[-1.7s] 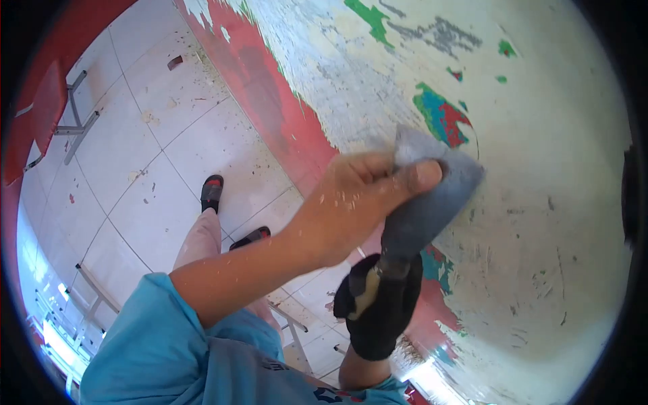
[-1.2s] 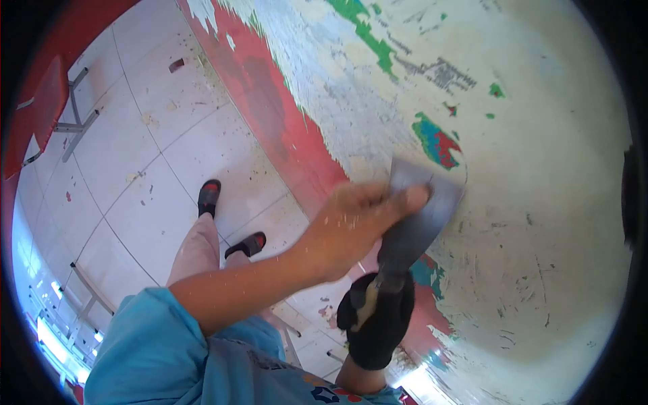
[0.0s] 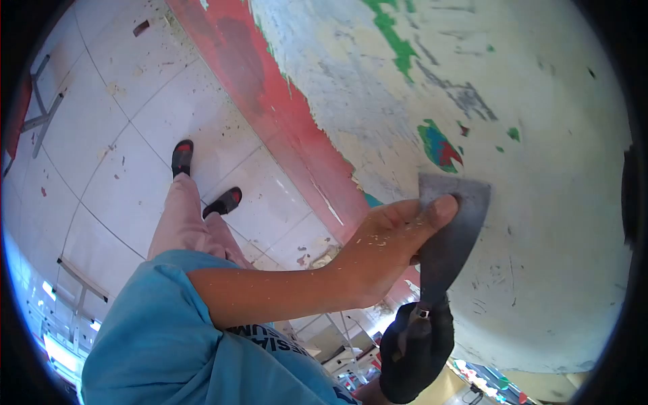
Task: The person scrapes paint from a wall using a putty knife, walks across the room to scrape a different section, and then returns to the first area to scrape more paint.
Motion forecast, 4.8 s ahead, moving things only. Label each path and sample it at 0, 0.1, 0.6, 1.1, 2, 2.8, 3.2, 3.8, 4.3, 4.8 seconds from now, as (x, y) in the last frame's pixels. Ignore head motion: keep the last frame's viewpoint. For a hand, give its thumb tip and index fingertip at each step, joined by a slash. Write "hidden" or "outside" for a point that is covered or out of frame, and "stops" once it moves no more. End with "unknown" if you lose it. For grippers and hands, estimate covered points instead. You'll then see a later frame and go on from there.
metal putty knife: (443, 253) (443, 248) (443, 252) (451, 265) (436, 232) (322, 205) (280, 238) (240, 281) (285, 305) (359, 329)
left hand: (448, 192)/(454, 218) (440, 194)/(454, 222) (441, 198)/(458, 221) (445, 194)/(462, 217) (416, 166)/(441, 186) (264, 94)/(286, 101) (278, 186)/(278, 190) (250, 175)/(244, 181) (120, 185)/(115, 195) (339, 301)/(345, 267)
right hand: (427, 321)/(423, 290) (421, 314)/(424, 286) (421, 325)/(421, 295) (418, 335)/(423, 310) (421, 297)/(421, 275) (337, 270)/(327, 249) (297, 282)/(282, 270) (272, 311)/(255, 310) (275, 332)/(269, 318) (330, 352)/(342, 329)

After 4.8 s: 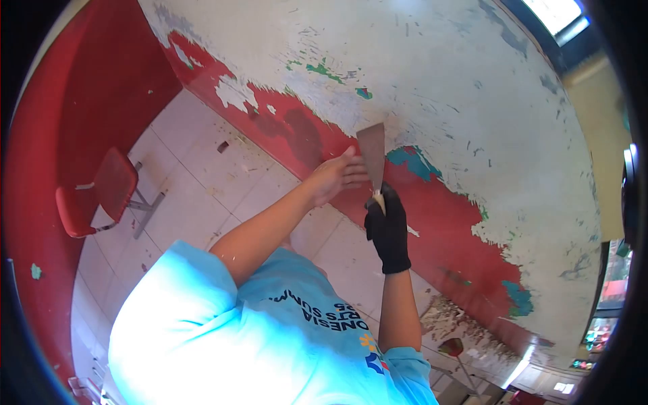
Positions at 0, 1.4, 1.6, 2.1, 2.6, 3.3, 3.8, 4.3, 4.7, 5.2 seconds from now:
metal putty knife: (375, 167) (379, 108) (381, 112) (387, 103) (385, 102) (380, 96) (378, 92) (344, 55) (348, 49) (349, 54)
left hand: (350, 147)/(365, 160) (356, 84)/(376, 95) (360, 88)/(380, 102) (364, 76)/(386, 92) (362, 77)/(386, 91) (358, 71)/(381, 87) (355, 68)/(378, 85) (319, 34)/(348, 48) (319, 26)/(352, 46) (321, 33)/(353, 50)
right hand: (371, 201)/(375, 186) (378, 139)/(382, 136) (378, 147)/(385, 142) (383, 135)/(389, 133) (381, 134)/(386, 131) (376, 126)/(382, 125) (374, 120)/(381, 119) (342, 85)/(350, 85) (347, 81)/(351, 83) (344, 83)/(348, 89)

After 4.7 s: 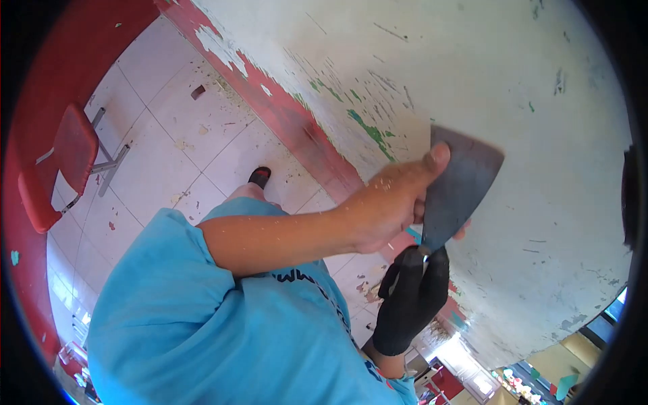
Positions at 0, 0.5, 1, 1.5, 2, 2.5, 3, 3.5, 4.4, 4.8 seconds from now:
metal putty knife: (451, 200) (447, 204) (440, 210) (453, 226) (457, 222) (455, 229) (452, 212) (357, 257) (278, 302) (274, 302)
left hand: (440, 135)/(460, 191) (430, 140)/(454, 188) (432, 161)/(447, 206) (452, 180)/(456, 221) (457, 171)/(460, 219) (451, 180)/(459, 220) (447, 168)/(459, 206) (252, 147)/(256, 148) (214, 250)/(208, 246) (207, 238)/(203, 234)
right hand: (417, 252)/(419, 240) (412, 254)/(410, 244) (401, 255)/(403, 246) (414, 263)/(409, 258) (422, 268)/(417, 263) (423, 270)/(419, 262) (422, 255)/(418, 254) (352, 277)/(349, 272) (276, 298)/(275, 296) (272, 307)/(269, 307)

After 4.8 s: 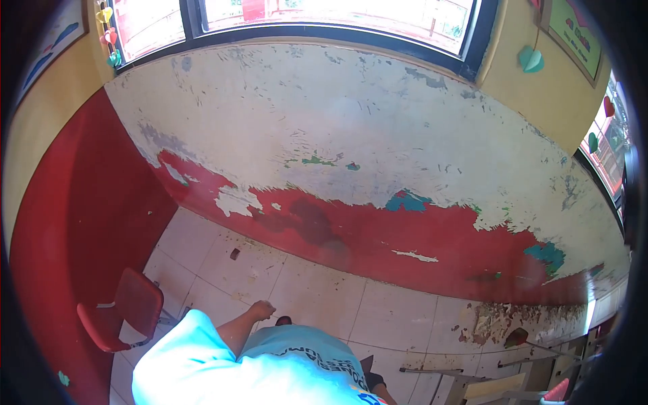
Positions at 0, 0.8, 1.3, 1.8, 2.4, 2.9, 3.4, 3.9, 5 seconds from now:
metal putty knife: (367, 366) (329, 71) (383, 60) (362, 64) (362, 53) (460, 114) (340, 382) (352, 390) outside
left hand: (274, 311)/(271, 312) (226, 296)/(226, 298) (239, 279)/(240, 282) (240, 276)/(240, 280) (252, 267)/(252, 271) (245, 275)/(246, 280) (240, 270)/(242, 274) (255, 298)/(254, 302) (342, 333)/(333, 334)
right hand: (367, 370)/(364, 373) (340, 107)/(338, 82) (390, 95)/(389, 74) (383, 93)/(380, 80) (385, 75)/(393, 69) (455, 137)/(458, 123) (331, 384)/(334, 387) (344, 396)/(341, 402) outside

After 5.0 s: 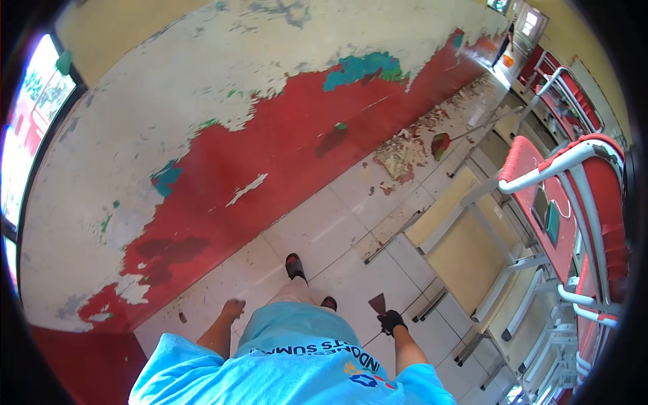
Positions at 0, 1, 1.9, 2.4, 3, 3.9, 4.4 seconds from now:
metal putty knife: (380, 307) (376, 215) (381, 156) (353, 130) (310, 97) (264, 85) (259, 88)
left hand: (244, 302)/(243, 308) (262, 211)/(262, 216) (294, 182)/(298, 188) (292, 228)/(297, 236) (291, 122)/(293, 126) (245, 95)/(254, 85) (243, 96)/(254, 84)
right hand: (377, 317)/(381, 321) (374, 224)/(376, 230) (386, 161)/(389, 162) (363, 134)/(361, 137) (337, 94)/(322, 95) (286, 88)/(282, 89) (283, 88)/(279, 88)

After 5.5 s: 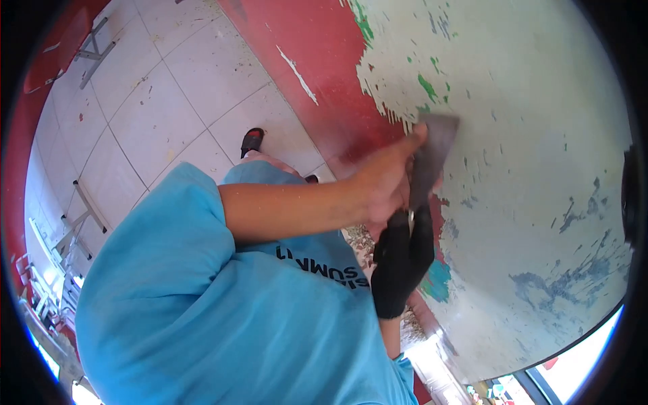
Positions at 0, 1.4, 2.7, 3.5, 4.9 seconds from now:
metal putty knife: (426, 172) (425, 177) (418, 167) (385, 154) (391, 145)
left hand: (421, 124)/(436, 155) (417, 121)/(430, 153) (418, 118)/(427, 154) (409, 120)/(399, 140) (411, 120)/(407, 132)
right hand: (401, 219)/(415, 202) (401, 215)/(405, 201) (395, 208)/(398, 194) (354, 171)/(351, 165) (350, 160)/(346, 150)

